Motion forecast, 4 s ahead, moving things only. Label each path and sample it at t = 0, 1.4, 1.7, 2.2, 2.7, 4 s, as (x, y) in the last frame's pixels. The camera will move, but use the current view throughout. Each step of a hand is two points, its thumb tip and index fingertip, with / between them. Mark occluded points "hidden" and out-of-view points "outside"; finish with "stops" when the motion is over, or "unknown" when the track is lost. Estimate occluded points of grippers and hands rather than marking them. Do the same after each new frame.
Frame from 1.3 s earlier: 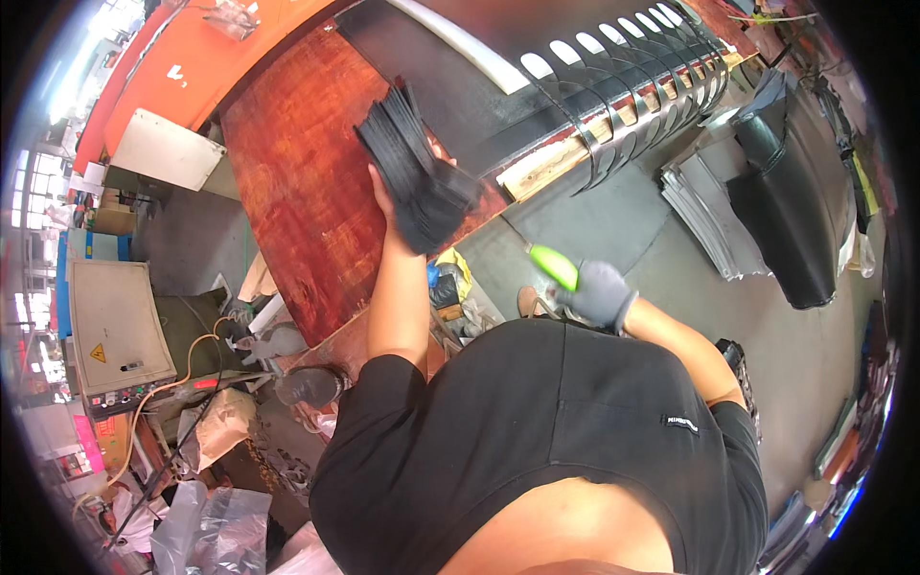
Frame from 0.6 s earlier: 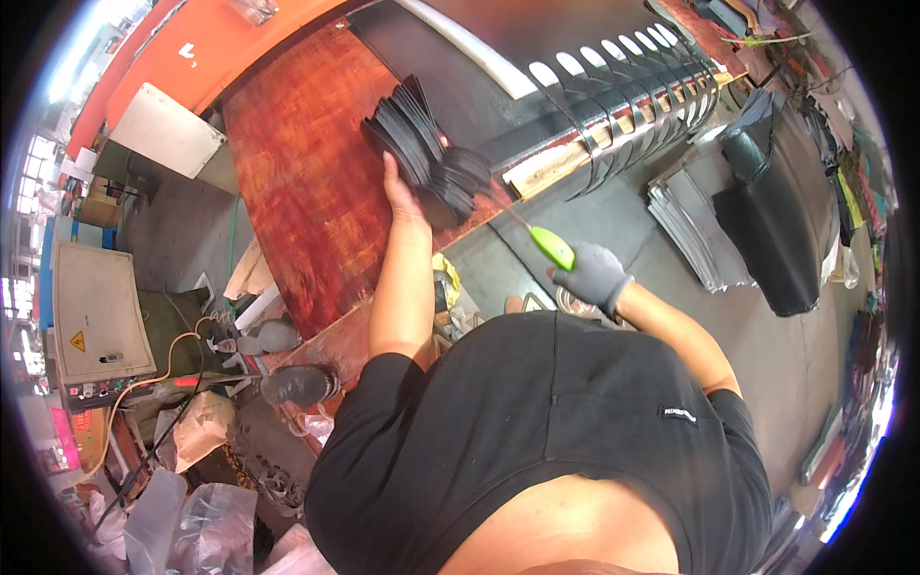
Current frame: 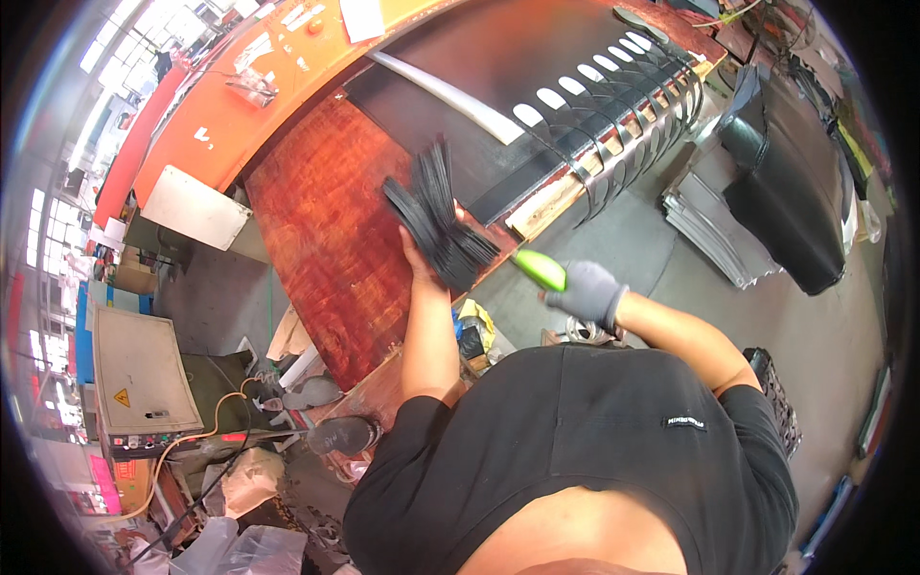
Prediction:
stack of black insoles: (440, 223) (416, 224) (413, 234) (432, 227) (420, 224) (432, 247)
green air blow gun: (539, 269) (553, 276) (541, 251) (530, 283) (554, 298) (547, 301)
left hand: (393, 231)/(444, 197) (405, 218)/(429, 194) (421, 222)/(442, 202) (395, 240)/(451, 210) (383, 228)/(430, 200) (414, 264)/(415, 213)
right hand: (544, 302)/(550, 288) (558, 316)/(563, 304) (546, 293)/(549, 281) (542, 315)/(546, 301) (569, 321)/(578, 311) (566, 314)/(577, 301)

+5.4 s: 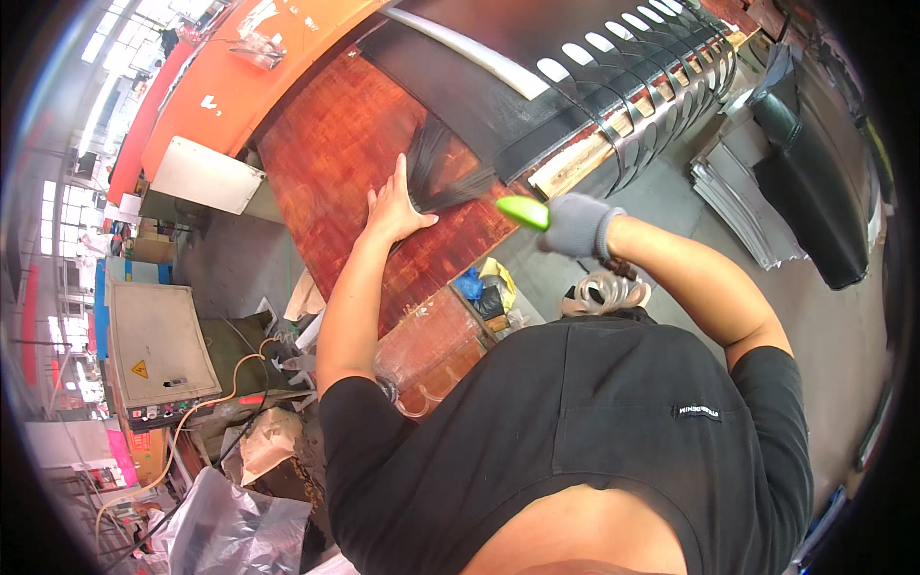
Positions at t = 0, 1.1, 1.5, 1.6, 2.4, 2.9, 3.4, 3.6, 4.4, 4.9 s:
stack of black insoles: (436, 175) (442, 178) (448, 178) (447, 182) (437, 166) (435, 183) (419, 204) (416, 213) (397, 205) (405, 230)
green air blow gun: (523, 213) (529, 220) (563, 212) (550, 226) (542, 244) (552, 210) (546, 250) (545, 250) (560, 241) (552, 278)
left hand: (431, 220)/(399, 154) (429, 216)/(401, 153) (427, 219)/(404, 154) (426, 219)/(405, 154) (409, 197)/(385, 141) (391, 185)/(406, 134) (381, 194)/(398, 135) (381, 199)/(404, 142) (386, 213)/(359, 161) (378, 241)/(400, 213)
right hand: (542, 242)/(556, 239) (551, 243)/(564, 238) (578, 252)/(592, 244) (572, 248)/(586, 241) (561, 264)/(580, 252) (571, 265)/(587, 253) (572, 262)/(588, 250) (568, 262)/(579, 248) (583, 289)/(594, 278) (568, 298)/(581, 296)

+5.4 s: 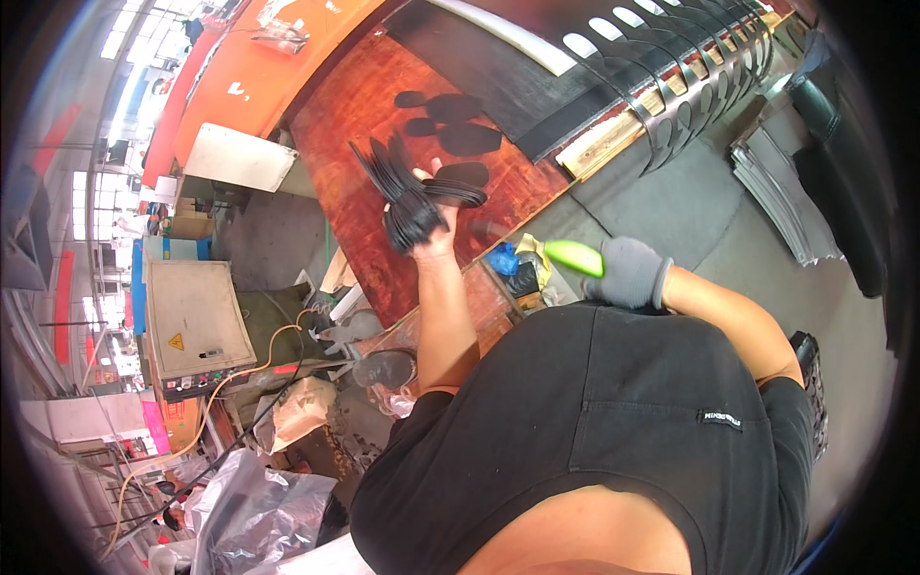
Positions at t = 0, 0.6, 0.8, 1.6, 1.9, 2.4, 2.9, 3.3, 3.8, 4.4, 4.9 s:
stack of black insoles: (411, 198) (410, 220) (405, 231) (377, 129) (434, 92) (439, 94) (424, 99) (426, 104) (425, 105) (339, 310) (451, 426)
green air blow gun: (574, 257) (569, 270) (577, 274) (566, 162) (590, 191) (580, 163) (571, 183) (563, 160) (591, 158) (501, 251) (450, 235)
left hand: (389, 197)/(398, 173) (387, 227)/(402, 198) (380, 242)/(398, 203) (366, 134)/(384, 109) (428, 94)/(452, 84) (428, 94)/(446, 87) (405, 108)/(426, 83) (403, 109)/(424, 81) (400, 110)/(430, 85) (344, 357)/(336, 284) (442, 453)/(440, 403)
right hand: (587, 273)/(599, 264) (585, 284)/(605, 277) (590, 286)/(602, 271) (574, 195)/(583, 199) (588, 219)/(601, 220) (576, 190)/(580, 190) (564, 210)/(578, 213) (556, 196)/(568, 199) (573, 185)/(566, 178) (507, 280)/(509, 279) (454, 258)/(454, 258)

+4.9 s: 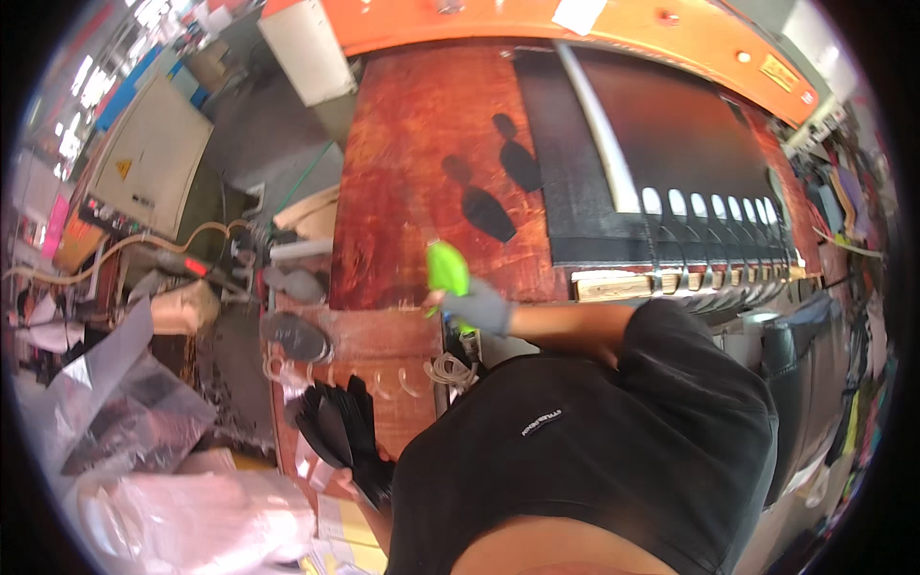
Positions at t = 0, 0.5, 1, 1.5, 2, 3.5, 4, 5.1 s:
stack of black insoles: (345, 434) (498, 145) (513, 163) (509, 156) (502, 164) (504, 161) (507, 161) (510, 156)
green air blow gun: (447, 270) (605, 249) (621, 247) (645, 285) (723, 320) (716, 349) (695, 352) (625, 297)
left hand: (325, 454)/(346, 408) (483, 136)/(518, 139) (497, 150)/(529, 160) (492, 148)/(522, 158) (487, 146)/(515, 156) (491, 144)/(517, 155) (490, 145)/(517, 154) (502, 146)/(531, 151)
right hand: (439, 292)/(434, 291) (590, 254)/(585, 256) (608, 252)/(609, 255) (641, 287)/(647, 279) (723, 317)/(716, 317) (705, 343)/(693, 347) (694, 353)/(686, 354) (616, 309)/(615, 304)

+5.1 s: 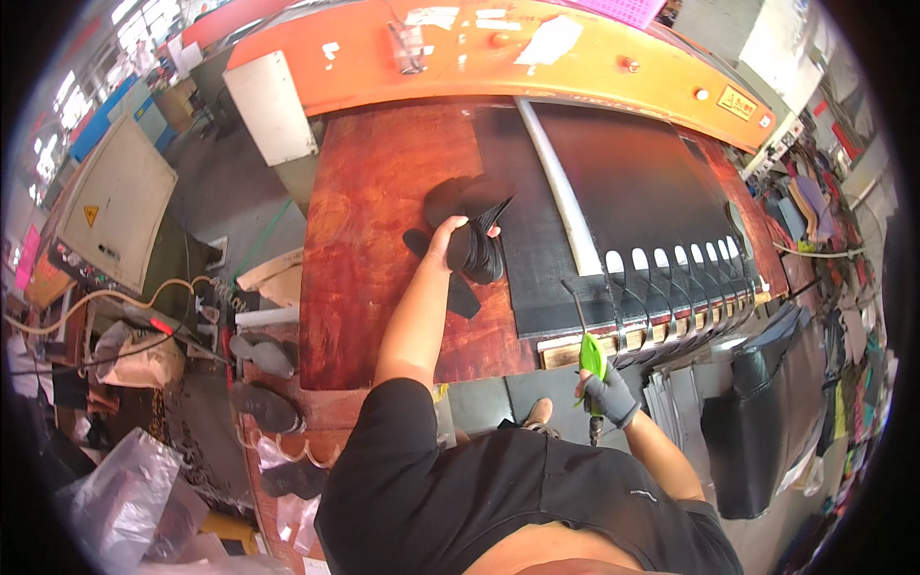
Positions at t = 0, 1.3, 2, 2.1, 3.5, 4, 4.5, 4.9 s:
stack of black insoles: (471, 227) (293, 512) (398, 366) (401, 364) (361, 362) (394, 358) (427, 365) (422, 349)
green air blow gun: (591, 358) (344, 384) hidden hidden hidden hidden hidden hidden
single black insole: (459, 295) (459, 295) (459, 295) (459, 295) (442, 306) (404, 295) stops
left hand: (464, 218)/(492, 220) (291, 541)/(294, 500) (407, 404)/(424, 378) (413, 401)/(425, 376) (349, 376)/(382, 353) (400, 391)/(422, 365) (423, 380)/(451, 374) (421, 368)/(453, 361)
right hand: (582, 371)/(580, 365) (361, 399)/(364, 376) (410, 389)/(393, 351) (415, 385)/(400, 351) (479, 349)/(474, 314) (437, 348)/(439, 343) (417, 311)/(426, 319) (436, 319)/(427, 314)

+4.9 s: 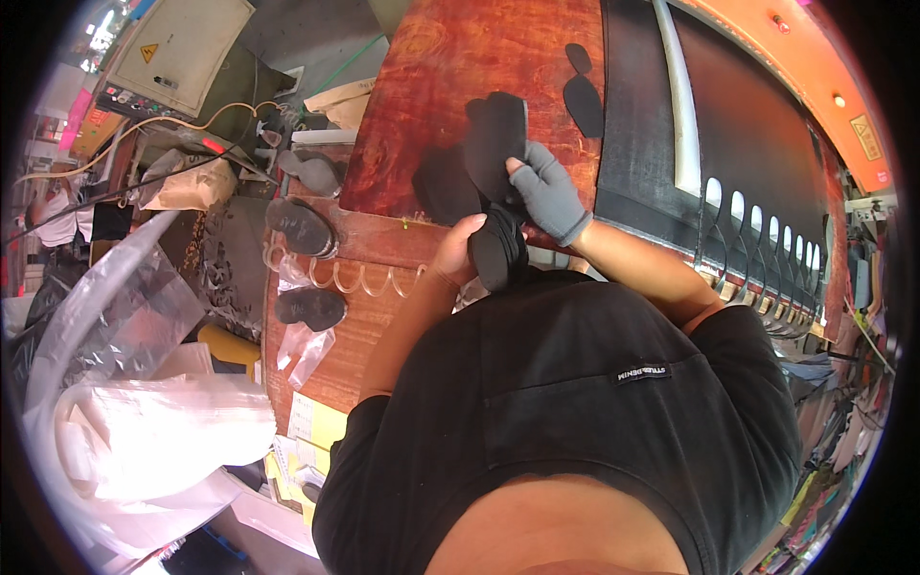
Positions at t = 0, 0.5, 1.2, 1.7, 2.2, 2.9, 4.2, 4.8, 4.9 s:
stack of black insoles: (486, 194) (484, 199) (469, 177) (472, 176) (634, 154) (606, 172) stops
single black insole: (485, 122) (485, 122) (485, 122) (485, 122) (485, 122) (485, 122) (461, 73) (526, 61) (539, 75)
left hand: (478, 214)/(515, 220) (496, 213)/(518, 215) (485, 218)/(490, 192) (539, 228)/(541, 191) (599, 151)/(572, 99) (580, 133)/(581, 116) (484, 105)/(482, 96) (533, 102)/(544, 86) (526, 123)/(551, 103)
right hand: (513, 165)/(503, 157) (550, 157)/(538, 166) (508, 151)/(526, 158) (506, 237)/(527, 134) (650, 205)/(662, 143) (620, 209)/(634, 144) (601, 218)/(620, 159) stops

